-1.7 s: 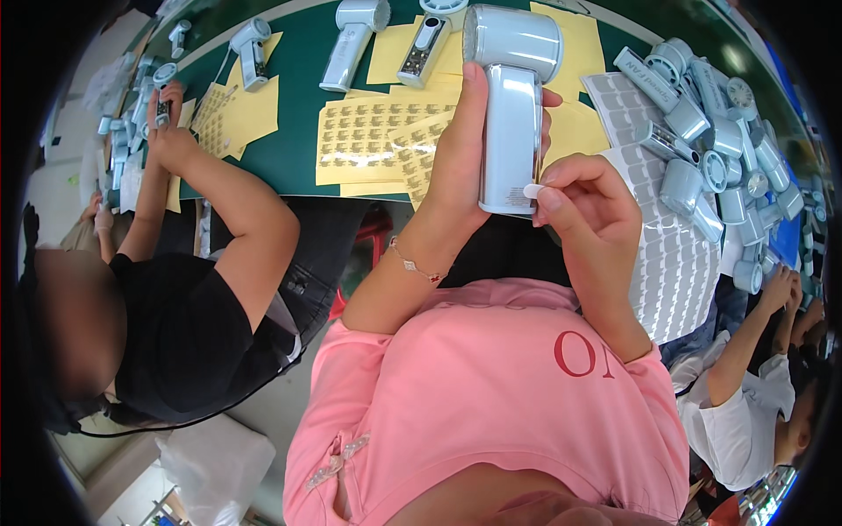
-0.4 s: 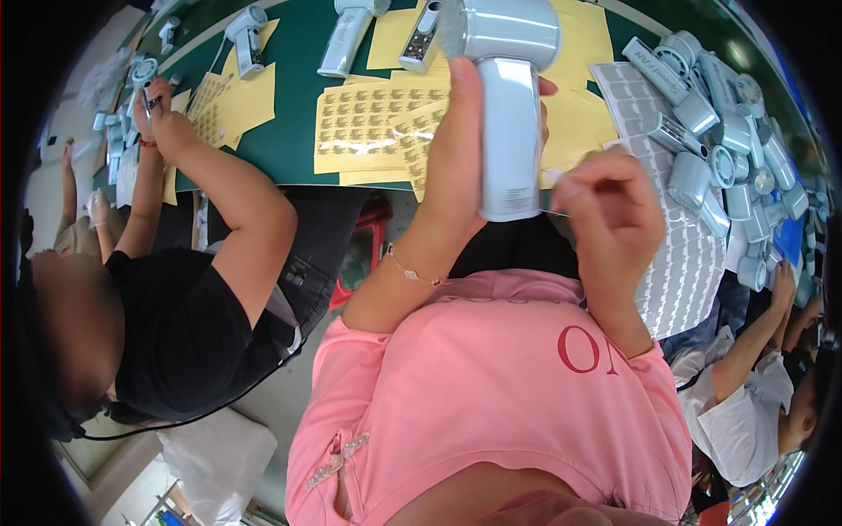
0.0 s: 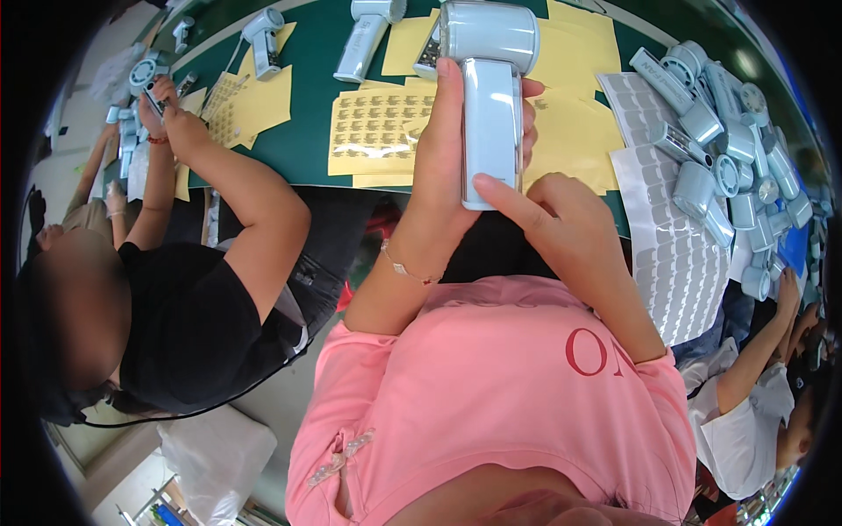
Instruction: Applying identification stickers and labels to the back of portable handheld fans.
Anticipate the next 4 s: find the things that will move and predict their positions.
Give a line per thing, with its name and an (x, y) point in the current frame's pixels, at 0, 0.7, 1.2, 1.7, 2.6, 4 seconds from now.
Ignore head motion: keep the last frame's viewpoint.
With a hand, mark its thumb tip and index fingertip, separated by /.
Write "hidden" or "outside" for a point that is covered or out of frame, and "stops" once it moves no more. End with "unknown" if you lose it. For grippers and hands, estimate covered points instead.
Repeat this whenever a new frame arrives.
light blue handheld fan: (491, 105) (329, 32) (323, 43) stops
light blue handheld fan: (675, 93) (675, 93) (678, 105) (532, 47) (540, 78) (535, 75)
small white sticker applicator tab: (589, 191) (619, 199) (659, 229) (584, 140) (551, 109) (574, 156)
left hand: (434, 56)/(533, 87) (342, 14)/(305, 19) (649, 99)/(671, 83) (496, 40)/(551, 51) (532, 74)/(521, 104) (495, 60)/(563, 82)
right hand: (535, 208)/(505, 172) (622, 204)/(640, 166) (659, 232)/(678, 201) (592, 142)/(598, 116) (558, 106)/(570, 89) (586, 158)/(597, 141)

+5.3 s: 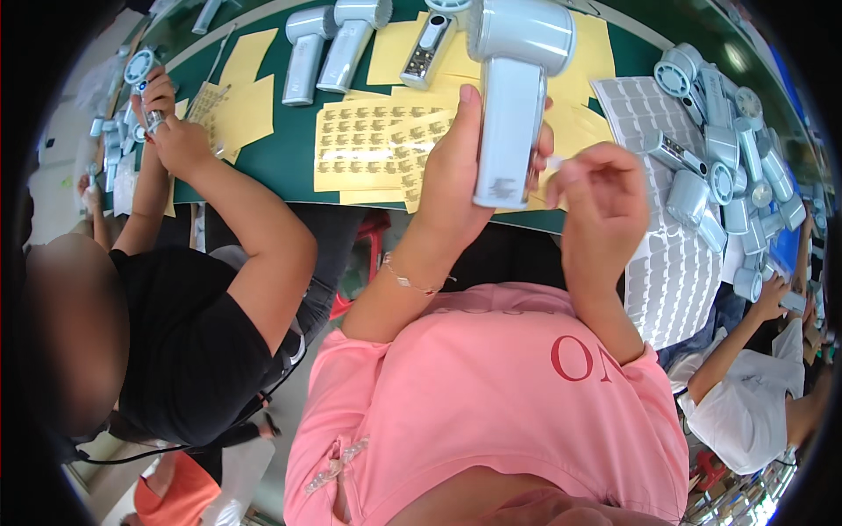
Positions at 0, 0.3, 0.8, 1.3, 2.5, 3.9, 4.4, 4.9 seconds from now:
light blue handheld fan: (513, 103) (365, 31) (413, 31) hidden (390, 53) stops
light blue handheld fan: hidden hidden hidden outside (448, 106) (510, 102) (500, 96) (526, 116)
small white sticker applicator tab: (554, 163) (589, 172) (634, 187) (666, 199) (571, 162) (557, 178) (590, 173) (560, 196)
left hand: (456, 83)/(542, 101) (355, 39)/(382, 45) (416, 16)/outside outside (455, 93)/(465, 82) (511, 86)/(485, 73) (462, 60)/(527, 72) (472, 81)/(557, 99)
right hand: (561, 168)/(584, 146) (647, 168)/(663, 158) (655, 186)/(669, 179) (671, 197)/(688, 196) (580, 159)/(589, 142) (561, 179)/(572, 163) (599, 172)/(603, 157) (567, 200)/(582, 178)

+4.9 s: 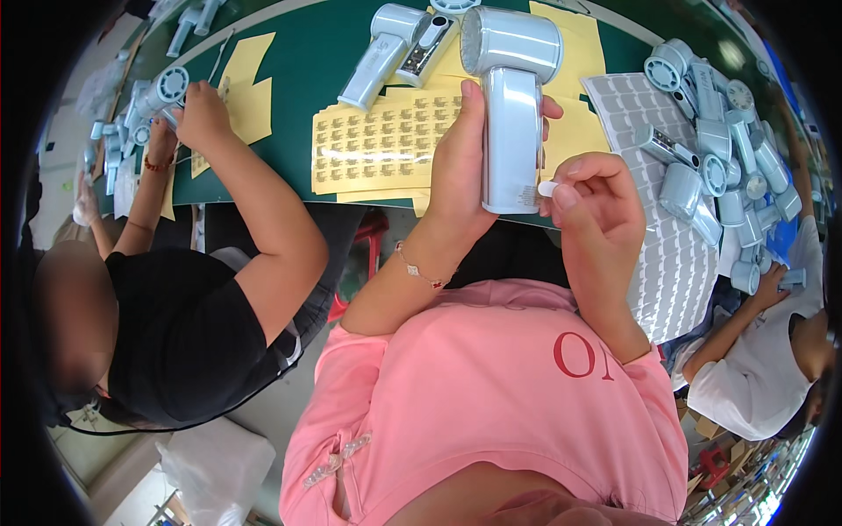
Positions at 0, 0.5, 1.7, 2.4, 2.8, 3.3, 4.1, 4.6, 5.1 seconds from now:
light blue handheld fan: (512, 110) (514, 116) (322, 29) (323, 69) (323, 69) (323, 69) hidden hidden hidden
light blue handheld fan: (682, 154) (682, 154) (682, 154) (684, 158) (648, 109) (546, 80) (506, 79) (493, 74) (472, 58)
small white sticker applicator tab: (547, 188) (536, 194) (587, 183) (627, 258) hidden hidden hidden hidden (553, 131)
yellow sheet of printed labels: (559, 138) (559, 138) (559, 138) (559, 138) (559, 138) (559, 138) (559, 138) (559, 138) (488, 91)
left hand: (458, 79)/(543, 94) (458, 84)/(539, 92) (342, 30)/(303, 28) (654, 159)/(671, 136) (627, 120)/(616, 99) (525, 73)/(558, 93) (519, 99)/(482, 86) (502, 84)/(480, 84) (484, 67)/(482, 78)
right hand: (555, 191)/(569, 169) (545, 197)/(561, 169) (597, 185)/(610, 175) (630, 262)/(645, 252) (649, 210)/(658, 199) (653, 211)/(660, 203) (529, 98)/(539, 85) (527, 134)/(530, 117) (564, 128)/(565, 119)

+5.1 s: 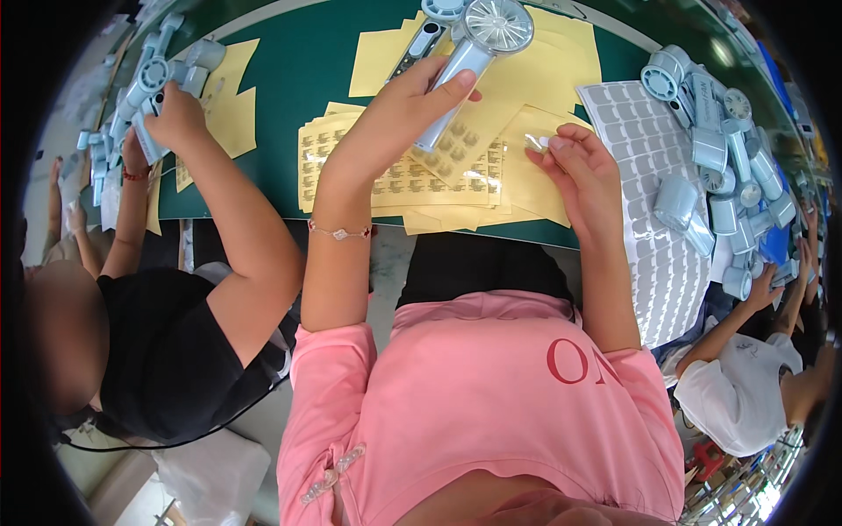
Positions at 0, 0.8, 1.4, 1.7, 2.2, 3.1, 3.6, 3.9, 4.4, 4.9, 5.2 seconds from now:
light blue handheld fan: (463, 68) (520, 131) (516, 147) (516, 150) (521, 153) (473, 139) (510, 174) (478, 177) (396, 140) (418, 117) (385, 135)
small white sticker applicator tab: (545, 142) (535, 211) (533, 216) (527, 219) (527, 219) (574, 232) (534, 252) (570, 198) hidden hidden hidden
yellow sheet of printed labels: (480, 105) (455, 117) (455, 117) (455, 117) (455, 117) (455, 117) (455, 117) (455, 117) (500, 160) (495, 180) (511, 178)
left hand: (476, 78)/(472, 87) (453, 101)/(550, 114) (451, 104)/(554, 117) (453, 111)/(554, 121) (445, 113)/(543, 119) (412, 106)/(506, 104) (420, 120)/(520, 107) (391, 120)/(482, 90) (361, 126)/(412, 110) (384, 98)/(426, 89) (352, 126)/(411, 103)
right hand: (557, 140)/(558, 129) (546, 211)/(558, 175) (542, 219)/(560, 181) (539, 223)/(560, 183) (548, 208)/(569, 183) (564, 234)/(574, 227) (541, 252)/(542, 234) (574, 205)/(572, 187) (527, 167)/(528, 149) (517, 221)/(513, 195) (523, 215)/(522, 187)

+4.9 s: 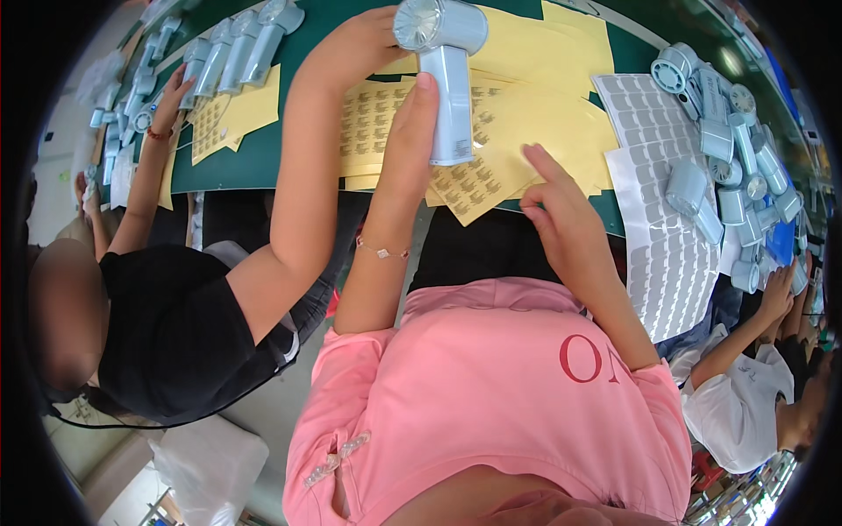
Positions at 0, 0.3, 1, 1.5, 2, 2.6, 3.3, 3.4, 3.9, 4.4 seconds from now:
light blue handheld fan: (446, 82) (412, 96) (491, 87) (506, 66) (494, 82) (466, 70) (491, 81) (480, 80) (471, 87) (481, 90)
yellow sheet of printed labels: (516, 147) (529, 151) (540, 143) stops
left hand: (408, 74)/(446, 72) (376, 98)/(432, 82) (469, 92)/(500, 102) (485, 64)/(515, 84) (477, 72)/(505, 96) (434, 50)/(495, 62) (434, 65)/(507, 47) (426, 74)/(503, 49) (409, 91)/(491, 55) (441, 95)/(488, 73)
right hand: (533, 198)/(530, 171) (539, 194)/(537, 167) (577, 171)/(573, 159) (583, 131)/(582, 127) (541, 131)/(542, 128) (543, 129)/(550, 125) (525, 179)/(533, 161) (522, 180)/(529, 162) (518, 189)/(529, 174) (517, 205)/(529, 204)

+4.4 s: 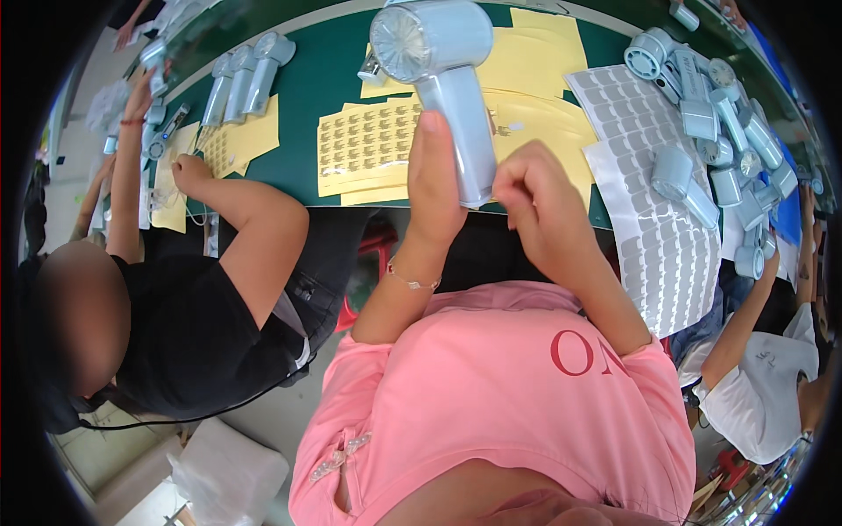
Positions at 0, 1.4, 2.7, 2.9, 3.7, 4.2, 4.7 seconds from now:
light blue handheld fan: (451, 100) (420, 131) (496, 109) (501, 109) (483, 96) (481, 98) (482, 104)
small white sticker applicator tab: (516, 126) (516, 126) (518, 150) (540, 145) (523, 152) (504, 161) (500, 162)
left hand: (411, 109)/(461, 83) (390, 135)/(440, 117) (500, 119)/(485, 122) (505, 117)/(488, 129) (439, 83)/(513, 83) (432, 83)/(511, 79) (438, 89)/(513, 85)
right hand: (495, 203)/(505, 200) (523, 229)/(522, 226) (529, 154)/(531, 147) (547, 154)/(548, 151) (535, 158)/(533, 156) (517, 165)/(518, 159) (512, 168)/(516, 160)

